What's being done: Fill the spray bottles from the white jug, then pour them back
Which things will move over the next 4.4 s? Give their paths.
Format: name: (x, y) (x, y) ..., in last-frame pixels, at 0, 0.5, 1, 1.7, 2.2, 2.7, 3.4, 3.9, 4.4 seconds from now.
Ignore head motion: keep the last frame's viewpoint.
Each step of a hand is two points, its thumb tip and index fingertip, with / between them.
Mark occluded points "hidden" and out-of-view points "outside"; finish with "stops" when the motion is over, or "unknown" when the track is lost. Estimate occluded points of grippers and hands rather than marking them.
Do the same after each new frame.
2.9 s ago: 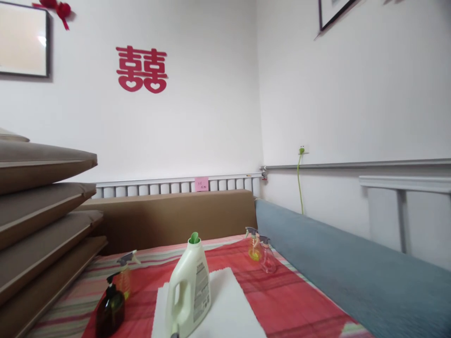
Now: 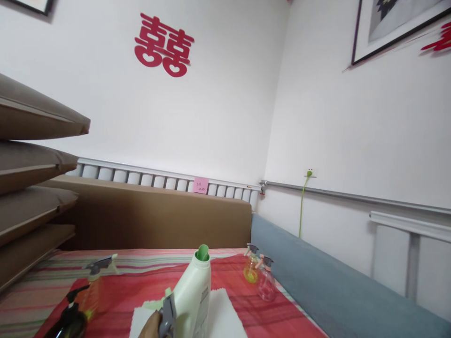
white detergent jug with green spout: hidden (194, 327) outside outside outside outside outside (200, 321) (188, 320)
clear yellow-green spray bottle body: hidden outside (270, 286) (263, 282) (260, 277) (254, 271) (241, 270) (279, 306) outside
grey spray head with pale green nozzle: hidden (165, 322) (174, 333) (175, 333) (176, 333) (176, 334) (177, 333) (172, 314) (163, 313)

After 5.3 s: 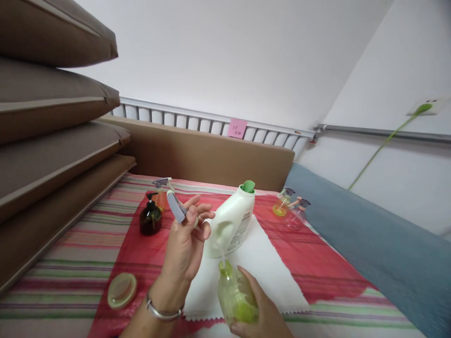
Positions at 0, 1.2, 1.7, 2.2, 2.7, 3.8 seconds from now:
clear yellow-green spray bottle body: (237, 297) (245, 275) (247, 275) (244, 276) stops
grey spray head with pale green nozzle: (177, 207) (204, 218) (202, 219) (206, 225) (199, 220) (199, 221)
left hand: (195, 205)/(197, 197) (217, 219)/(228, 220) (218, 219)/(229, 221) (222, 225)/(233, 226) (216, 219)/(222, 230) (215, 220)/(225, 228)
right hand: (241, 329)/(238, 270) (261, 276)/(251, 257) (261, 275)/(252, 256) (257, 260)/(241, 256) (259, 300)/(254, 249) (261, 266)/(240, 266)

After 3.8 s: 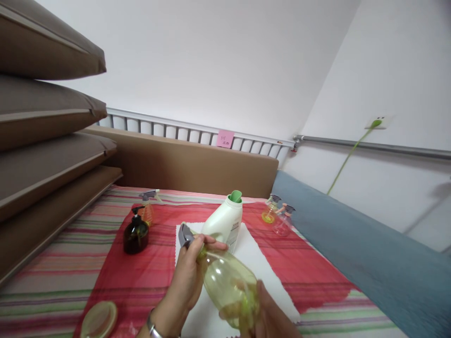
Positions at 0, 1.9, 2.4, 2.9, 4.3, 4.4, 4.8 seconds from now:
clear yellow-green spray bottle body: (232, 288) hidden outside outside outside outside outside
grey spray head with pale green nozzle: (186, 236) (173, 248) (211, 267) (221, 294) outside outside outside
left hand: (202, 234)/(212, 242) (189, 244)/(201, 250) (228, 259)/(240, 267) (246, 284)/(254, 289) outside outside outside

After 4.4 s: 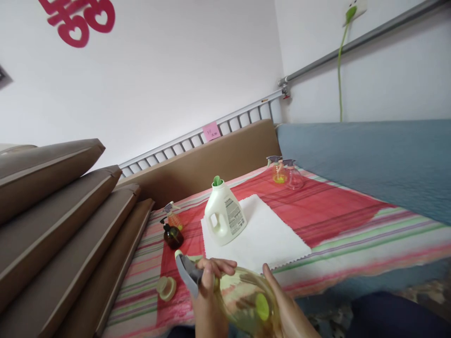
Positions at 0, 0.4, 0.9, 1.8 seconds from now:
clear yellow-green spray bottle body: (247, 300) (243, 304) (237, 301) (237, 305)
grey spray head with pale green nozzle: (187, 271) (187, 259) stops
left hand: (210, 260)/(216, 280) (208, 254)/(212, 269) (203, 255)/(207, 268) (203, 257)/(211, 272)
right hand: (255, 264)/(233, 280) (265, 312)/(236, 278) (257, 303)/(232, 283) (252, 284)/(226, 292)

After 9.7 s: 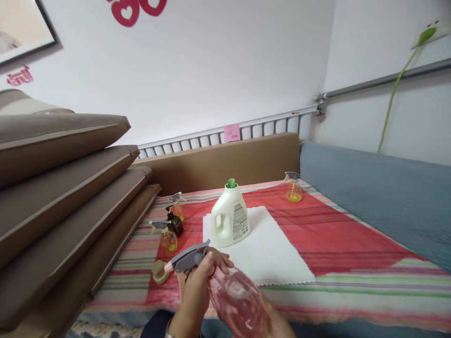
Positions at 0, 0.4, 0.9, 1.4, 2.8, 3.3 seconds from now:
clear pink spray bottle body: (237, 301) (240, 294) (245, 302) (247, 303) hidden hidden
grey spray head with pink nozzle: (189, 258) (190, 255) (178, 246) (174, 238) (207, 218) (213, 210)
left hand: (212, 250)/(220, 267) (215, 252)/(224, 271) (201, 234)/(208, 246) (205, 234)/(211, 247) (219, 213)/(214, 212) (227, 211)/(222, 207)

